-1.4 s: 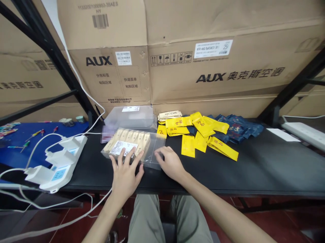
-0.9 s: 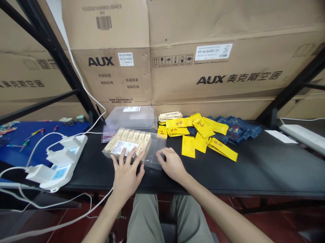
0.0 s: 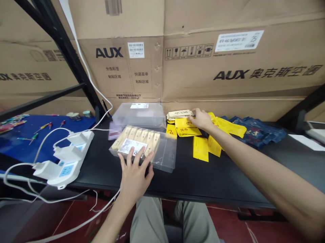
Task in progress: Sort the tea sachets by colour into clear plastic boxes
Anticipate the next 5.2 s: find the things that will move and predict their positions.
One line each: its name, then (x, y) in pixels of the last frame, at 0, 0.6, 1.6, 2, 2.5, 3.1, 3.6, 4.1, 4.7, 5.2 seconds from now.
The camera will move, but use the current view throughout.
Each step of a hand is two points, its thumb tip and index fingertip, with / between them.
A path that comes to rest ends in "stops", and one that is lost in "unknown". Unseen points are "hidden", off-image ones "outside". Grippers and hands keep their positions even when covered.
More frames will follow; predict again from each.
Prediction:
beige tea sachet: (180, 113) (179, 112) (192, 135) (191, 133) (201, 160) (171, 152) (157, 149) stops
right hand: (189, 116)/(193, 111) (189, 111)/(190, 109) (203, 144)/(202, 137) (199, 140)/(198, 134) (210, 153)/(208, 159) (175, 162)/(174, 153) (163, 167)/(160, 157) (161, 164)/(157, 156) (162, 163)/(157, 158) (163, 164)/(159, 160)

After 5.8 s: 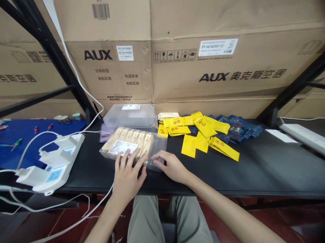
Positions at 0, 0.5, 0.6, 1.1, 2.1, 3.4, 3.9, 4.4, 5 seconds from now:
beige tea sachet: (169, 115) (169, 115) (169, 115) (163, 117) (188, 153) (158, 154) (155, 151) (154, 150) (151, 147)
right hand: (154, 161)/(151, 161) (174, 125)/(172, 124) (172, 121)/(171, 118) (160, 120)/(160, 115) (192, 162)/(191, 155) (166, 149)/(168, 138) (160, 149)/(166, 146) (160, 149)/(163, 148) (151, 157)/(155, 144)

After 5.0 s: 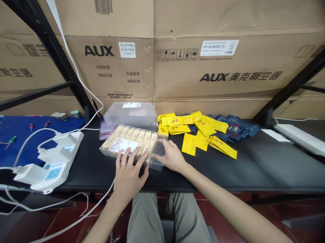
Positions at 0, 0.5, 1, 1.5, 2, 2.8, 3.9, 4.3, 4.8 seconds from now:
clear plastic box of beige sachets: (134, 145) (136, 146) (154, 123) (162, 138) (164, 139) (164, 141) (164, 140) (173, 129) (209, 89)
left hand: (145, 165)/(147, 152) (153, 170)/(156, 156) (154, 141)/(139, 116) (150, 129)/(145, 120) (156, 127)/(145, 104) (157, 128)/(156, 115) (159, 130)/(158, 110) (154, 122)/(153, 103) (213, 129)/(209, 123)
right hand: (152, 155)/(156, 142) (155, 152)/(160, 149) (170, 113)/(166, 113) (179, 120)/(181, 100) (180, 119)/(182, 106) (177, 119)/(169, 113) (165, 133)/(160, 105) (176, 127)/(171, 105) (213, 91)/(215, 68)

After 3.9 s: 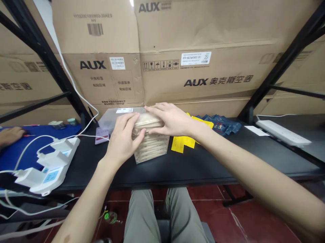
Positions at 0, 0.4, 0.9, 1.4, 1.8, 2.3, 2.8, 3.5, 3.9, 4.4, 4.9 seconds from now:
clear plastic box of beige sachets: (150, 138) (158, 129) (189, 93) (188, 102) (189, 106) (187, 107) (193, 106) (195, 106) stops
plain yellow tea sachet: (178, 144) (178, 144) (178, 144) (178, 144) (178, 144) (178, 144) (178, 144) (178, 144) (178, 144) (173, 148) (173, 148)
left hand: (144, 129)/(141, 113) (139, 123)/(136, 107) (197, 128)/(194, 123) (204, 129)/(195, 126) (207, 128)/(196, 124) (209, 133)/(200, 131) (204, 129)/(199, 130) (190, 119)/(186, 116) (175, 129)/(173, 126) (171, 137)/(169, 132) (178, 140)/(170, 130)
right hand: (150, 132)/(145, 109) (159, 126)/(156, 109) (192, 95)/(192, 76) (189, 102)/(188, 88) (191, 105)/(189, 94) (188, 107)/(186, 96) (193, 104)/(192, 91) (205, 124)/(206, 123) (193, 131)/(194, 131) (193, 131)/(193, 132) (193, 131)/(195, 129)

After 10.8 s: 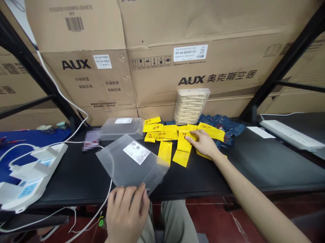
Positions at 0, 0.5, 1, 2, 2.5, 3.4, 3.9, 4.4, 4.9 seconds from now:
clear plastic box with white label: (133, 164) (129, 160) (121, 159) (118, 161) (121, 158) (120, 158) (120, 158) stops
yellow tea sachet with red characters: (184, 141) (185, 140) (186, 137) (129, 161) (126, 163) (109, 153) (102, 152) stops
left hand: (141, 189)/(145, 185) (144, 192)/(142, 172) (137, 181)/(136, 166) (134, 186)/(135, 166) (121, 175)/(119, 163) (121, 174)/(119, 164) (121, 173)/(120, 164) (121, 173)/(120, 164) (118, 172)/(120, 164)
right hand: (186, 137)/(189, 134) (186, 137)/(190, 136) (184, 134)/(189, 133) (144, 168)/(130, 160) (136, 163)/(132, 159) (118, 167)/(114, 161) (112, 170)/(104, 163) (110, 168)/(101, 166) (116, 168)/(108, 160)

